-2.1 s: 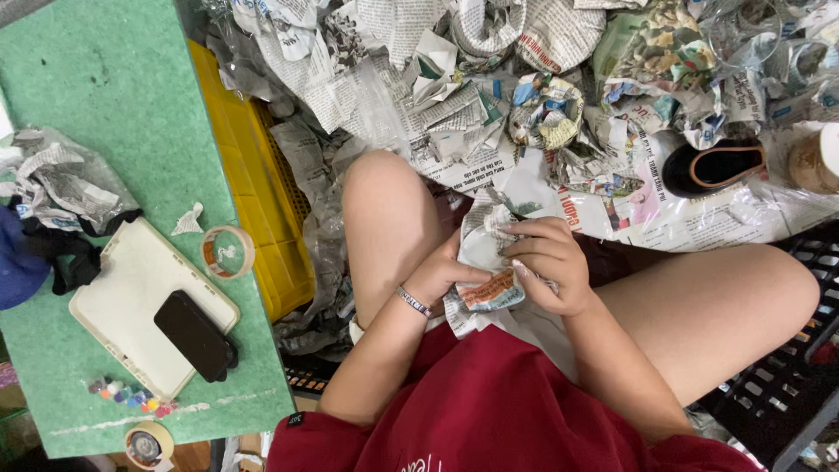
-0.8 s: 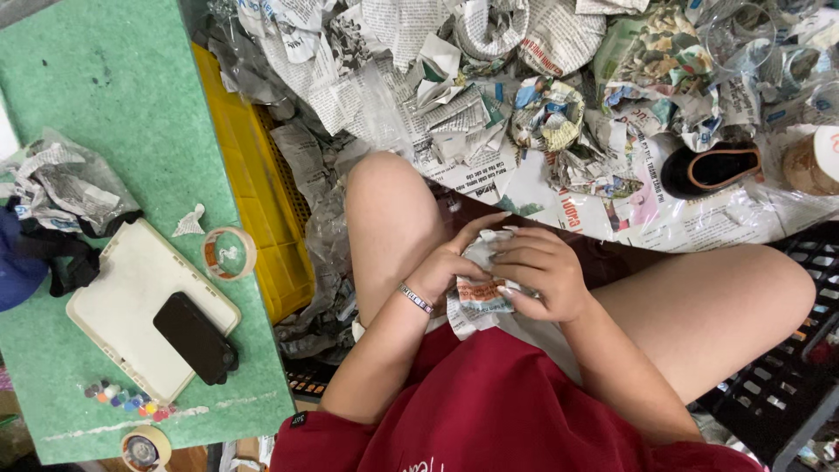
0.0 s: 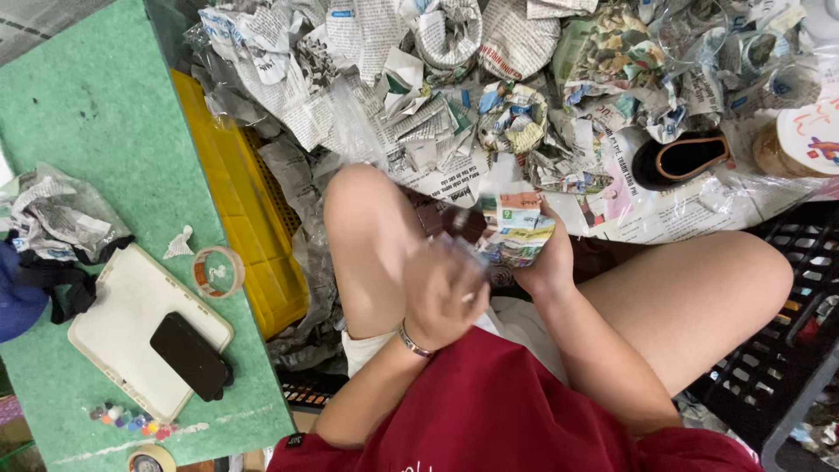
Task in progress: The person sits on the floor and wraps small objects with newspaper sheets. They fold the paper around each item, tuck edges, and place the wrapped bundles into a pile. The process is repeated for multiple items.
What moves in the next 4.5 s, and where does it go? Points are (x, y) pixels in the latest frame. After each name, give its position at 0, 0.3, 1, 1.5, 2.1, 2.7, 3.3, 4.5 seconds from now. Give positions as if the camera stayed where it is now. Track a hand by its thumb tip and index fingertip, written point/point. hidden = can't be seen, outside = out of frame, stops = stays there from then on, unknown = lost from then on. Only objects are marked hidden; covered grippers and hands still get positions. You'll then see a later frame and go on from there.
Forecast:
bundle wrapped in colorful newspaper: (516, 233) (522, 245) (497, 251) (505, 242) (514, 242) (527, 114) (516, 116) (526, 109)
left hand: (491, 278)/(476, 252) (510, 259)/(503, 229) (470, 245)/(483, 238) (483, 226)/(480, 218) (488, 228)/(503, 178) (518, 170)/(496, 90) (521, 165)/(499, 86) (520, 160)/(501, 105)
right hand: (543, 202)/(513, 193) (562, 206)/(534, 213) (509, 245)/(510, 210) (525, 226)/(518, 206) (542, 226)/(523, 205) (540, 102)/(544, 81) (543, 98)/(545, 81) (559, 185)/(609, 130)

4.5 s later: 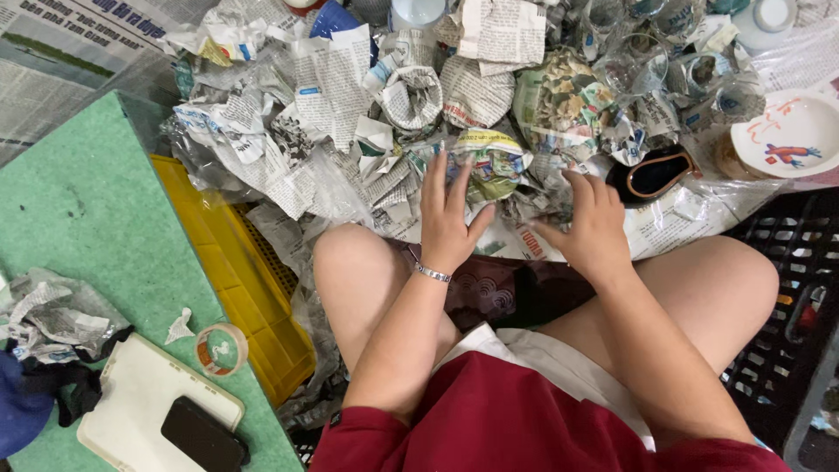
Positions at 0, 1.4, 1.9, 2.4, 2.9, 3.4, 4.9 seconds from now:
black-and-white newspaper sheet: (535, 205) (514, 235) (511, 234) (516, 237) (518, 233) (526, 225) (522, 214)
left hand: (493, 206)/(467, 161) (492, 247)/(497, 231) (513, 266)/(488, 210) (515, 265)/(505, 228) (465, 223)/(469, 210) (506, 253)/(494, 215) (470, 245)/(464, 241)
right hand: (534, 224)/(569, 170) (528, 254)/(531, 243) (539, 219)/(551, 219) (533, 230)/(534, 197) (555, 221)/(548, 197) (566, 215)/(570, 188) (545, 232)/(559, 195)

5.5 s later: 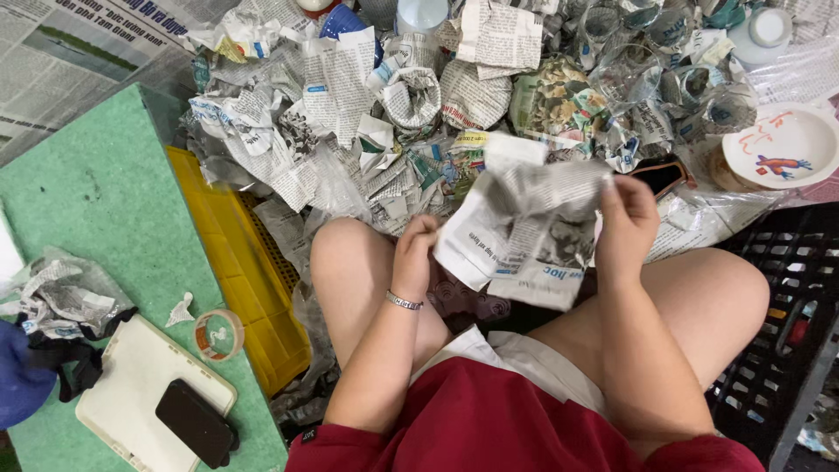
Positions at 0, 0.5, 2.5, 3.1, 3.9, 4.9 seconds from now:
black-and-white newspaper sheet: (527, 223) (508, 254) (385, 263) (389, 255) (387, 286) (363, 238)
clear drinking glass: hidden hidden hidden (393, 276) (402, 299) (404, 289)
left hand: (431, 238)/(433, 237) (458, 243)/(449, 200) (408, 302)/(382, 272) (393, 297)/(382, 272) (362, 325)/(308, 296) (395, 321)/(387, 283)
right hand: (608, 187)/(611, 183) (587, 209)/(586, 193) unknown

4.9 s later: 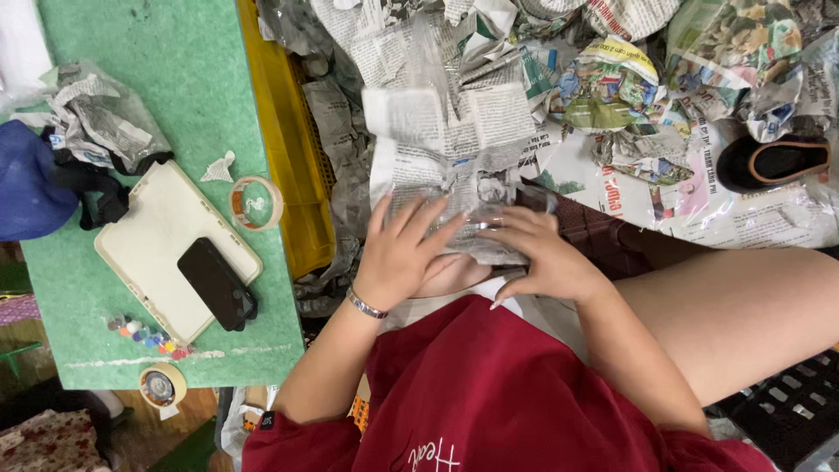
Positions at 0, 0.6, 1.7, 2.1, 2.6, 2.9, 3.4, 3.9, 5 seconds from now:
black-and-white newspaper sheet: (446, 157) (452, 188) (457, 197) (429, 208) (433, 226) (498, 250) (550, 229) (554, 219) (570, 236)
clear drinking glass: (475, 226) (474, 204) hidden hidden hidden hidden hidden hidden hidden
left hand: (458, 256)/(465, 213) (457, 220)/(448, 193) (460, 245)/(442, 179) (444, 256)/(439, 187) (441, 238)/(456, 209) (494, 253)/(507, 207) (568, 261)/(559, 201) (567, 250)/(549, 197) (567, 277)/(565, 215)
right hand: (497, 295)/(484, 237) (491, 218)/(491, 231) (476, 251)/(454, 211) (471, 241)/(451, 184) (467, 240)/(462, 199) (521, 232)/(519, 223) (562, 285)/(623, 222) (560, 241)/(572, 226) (553, 258)/(598, 228)

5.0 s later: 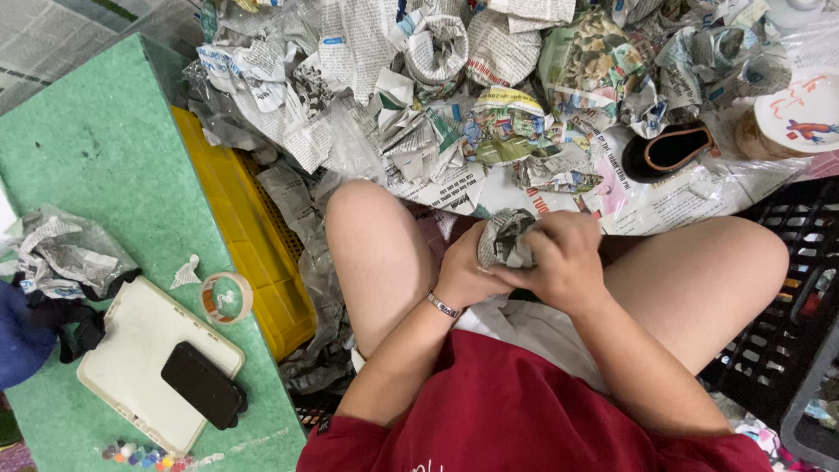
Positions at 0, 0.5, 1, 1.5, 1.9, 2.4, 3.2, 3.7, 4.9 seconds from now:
black-and-white newspaper sheet: (506, 243) (500, 253) (506, 237) (502, 235) (502, 243) (504, 239) (504, 263) (521, 261) (387, 276)
left hand: (517, 279)/(500, 224) (517, 289)/(506, 231) (517, 262)/(494, 214) (515, 261)/(491, 211) (520, 266)/(502, 221) (520, 266)/(488, 214) (523, 289)/(518, 259) (498, 306)/(500, 215) (416, 295)/(371, 248)
right hand: (495, 266)/(521, 231) (494, 281)/(508, 269) (498, 261)/(520, 232) (506, 265)/(517, 244) (483, 270)/(499, 249) (504, 274)/(520, 235) (509, 268)/(493, 234) (572, 217)/(547, 212) (420, 291)/(397, 283)

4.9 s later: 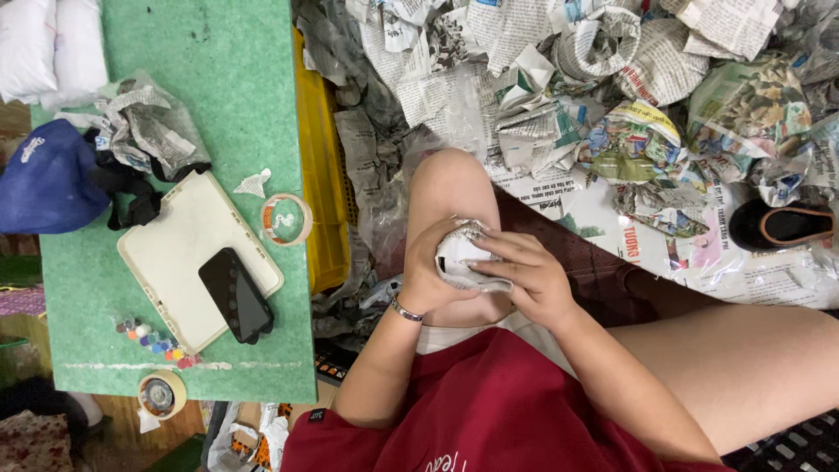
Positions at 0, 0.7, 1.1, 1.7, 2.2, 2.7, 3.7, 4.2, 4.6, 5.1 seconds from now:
black-and-white newspaper sheet: (467, 256) (459, 257) (459, 251) (459, 264) (472, 250) (544, 252) (756, 202) (781, 211) (767, 204) (761, 220)
left hand: (484, 284)/(460, 223) (480, 280)/(455, 225) (478, 261)/(457, 222) (491, 277)/(477, 232) (485, 259)/(470, 221) (554, 284)/(531, 218) (770, 226)/(823, 157) (735, 212)/(819, 162) (741, 239)/(783, 155) (723, 206)/(718, 200)
right hand: (497, 281)/(478, 265) (466, 274)/(452, 253) (458, 266)/(460, 242) (460, 286)/(446, 235) (455, 269)/(458, 226) (582, 238)/(569, 217) (781, 210)/(746, 203) (797, 226)/outside (763, 240)/(778, 222) (767, 247)/(777, 224)

